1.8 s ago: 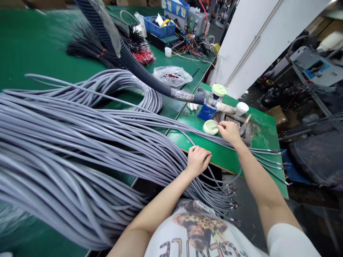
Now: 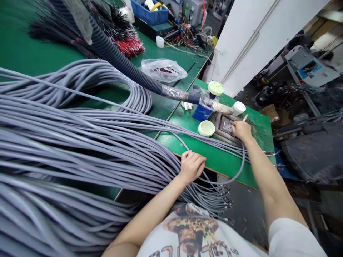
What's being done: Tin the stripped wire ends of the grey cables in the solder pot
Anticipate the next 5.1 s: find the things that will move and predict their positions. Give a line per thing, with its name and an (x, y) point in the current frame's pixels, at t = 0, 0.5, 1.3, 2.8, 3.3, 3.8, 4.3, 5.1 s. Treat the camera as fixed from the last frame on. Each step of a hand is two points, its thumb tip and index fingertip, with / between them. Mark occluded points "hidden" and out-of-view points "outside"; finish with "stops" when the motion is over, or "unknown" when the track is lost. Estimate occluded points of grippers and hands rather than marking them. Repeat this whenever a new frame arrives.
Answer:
grey cable with stripped wire ends: (184, 143) (184, 143) (188, 153) (187, 153) (194, 168) (194, 159) (199, 162) (190, 153)
left hand: (203, 161)/(206, 160) (203, 162)/(206, 160) (218, 166)/(218, 162) (220, 162)/(221, 160) (245, 204)/(248, 202) (227, 186)/(228, 183) (222, 189)/(221, 195) (207, 160)/(210, 155)
right hand: (233, 126)/(234, 127) (236, 126)/(237, 131) (219, 163)/(219, 172) (205, 222)/(203, 230) unknown

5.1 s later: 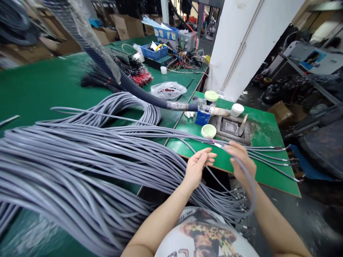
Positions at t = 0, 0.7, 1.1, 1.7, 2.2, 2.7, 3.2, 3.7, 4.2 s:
grey cable with stripped wire ends: (191, 148) (184, 143) (184, 143) (186, 143) (186, 144) (186, 145) (188, 143) (193, 150) (194, 152)
left hand: (206, 153)/(210, 150) (202, 150)/(203, 148) (202, 151)/(203, 149) (202, 149)/(203, 147) (203, 149)/(204, 147) (204, 150)/(204, 147) (209, 155)/(211, 153) (211, 167)/(217, 170) (213, 170)/(218, 176)
right hand: (230, 159)/(226, 151) (222, 117)/(218, 118) (220, 118)/(217, 119) (246, 115)/(241, 115) (249, 117)/(245, 117) (245, 117)/(242, 117) (239, 149)/(235, 141) (222, 193)/(214, 192) (227, 198)/(215, 194)

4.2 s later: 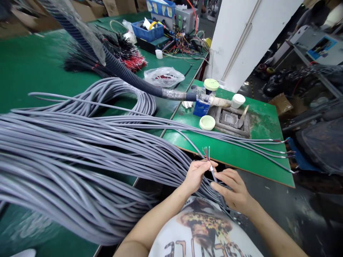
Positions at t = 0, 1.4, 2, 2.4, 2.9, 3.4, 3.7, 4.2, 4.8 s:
left hand: (212, 163)/(216, 169) (215, 166)/(216, 166) (215, 159)/(213, 159) (216, 153)/(215, 152) (214, 157)/(216, 156) (213, 157)/(216, 155) (213, 157)/(216, 155) (213, 157)/(216, 154) (209, 151)/(212, 153)
right hand: (224, 190)/(212, 187) (222, 176)/(219, 180) (219, 175)/(219, 171) (222, 153)/(219, 153) (213, 121)/(214, 122) (230, 115)/(231, 117) (236, 119)/(237, 121) (236, 119)/(237, 122) (208, 155)/(208, 139)

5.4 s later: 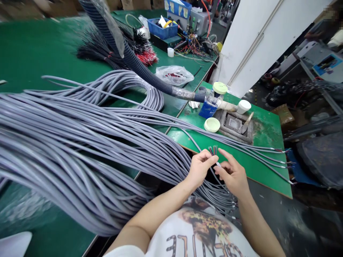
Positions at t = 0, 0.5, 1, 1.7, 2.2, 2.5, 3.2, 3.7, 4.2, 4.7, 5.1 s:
grey cable with stripped wire ends: (192, 141) (195, 144) (197, 147) hidden hidden hidden hidden hidden hidden hidden hidden
grey cable with stripped wire ends: (263, 161) (263, 161) (268, 159) (255, 200) (219, 177) (232, 193) (233, 186) (233, 182) (246, 193) (247, 188) (249, 185)
left hand: (216, 157)/(211, 164) (225, 160)/(227, 160) (235, 153)/(236, 148) (232, 182)/(232, 176) (214, 164)/(218, 164) (230, 178)/(231, 174) (226, 169)/(220, 166) (220, 165)/(214, 167) (221, 173)/(222, 173) (221, 169)/(221, 171) (218, 158)/(218, 158)
right hand: (216, 166)/(218, 150) (228, 171)/(228, 158) (255, 217)/(254, 227) (265, 181)/(257, 174) (222, 195)/(220, 200) (224, 185)/(220, 191) (222, 182)/(217, 184) (221, 179)/(215, 179) (223, 169)/(216, 167) (225, 172)/(222, 169) (225, 147)/(223, 149)

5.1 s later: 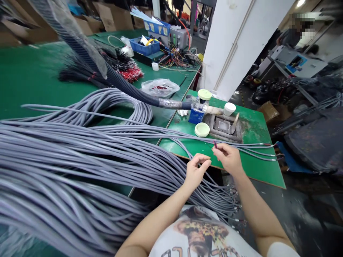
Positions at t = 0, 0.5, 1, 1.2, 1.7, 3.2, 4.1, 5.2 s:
grey cable with stripped wire ends: (234, 180) (219, 173) (219, 171) (223, 170) (223, 171) (235, 177) (225, 175) (218, 192)
left hand: (209, 160)/(209, 161) (204, 161)/(207, 159) (203, 160)/(206, 159) (203, 160)/(206, 159) (204, 160)/(206, 158) (209, 161)/(209, 159) (216, 163)/(216, 162) (220, 180)/(223, 183)
right hand: (214, 149)/(213, 151) (208, 128)/(207, 131) (209, 127)/(209, 129) (221, 122)/(222, 126) (228, 125)/(228, 127) (222, 147)/(225, 153) (217, 161)/(213, 152) (221, 155)/(220, 161)

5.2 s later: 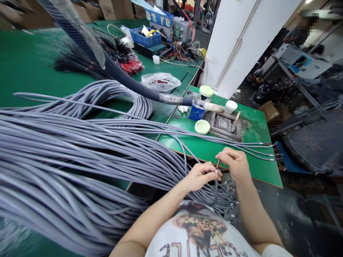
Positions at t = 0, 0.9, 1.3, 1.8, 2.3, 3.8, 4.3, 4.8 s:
grey cable with stripped wire ends: (217, 190) (212, 184) (214, 185) (226, 174) (222, 167) (223, 160) (231, 178) (224, 187)
left hand: (219, 178)/(221, 181) (207, 165)/(209, 167) (207, 156)/(211, 158) (191, 147)/(193, 146) (194, 148)/(196, 148) (195, 149)/(197, 148) (197, 150)/(199, 149) (212, 161)/(214, 167)
right hand: (221, 153)/(220, 160) (220, 161)/(216, 159) (213, 170)/(206, 166) (225, 126)/(222, 124) (214, 121)/(212, 121) (234, 120)/(232, 119) (236, 133)/(232, 128) (220, 173)/(218, 165)

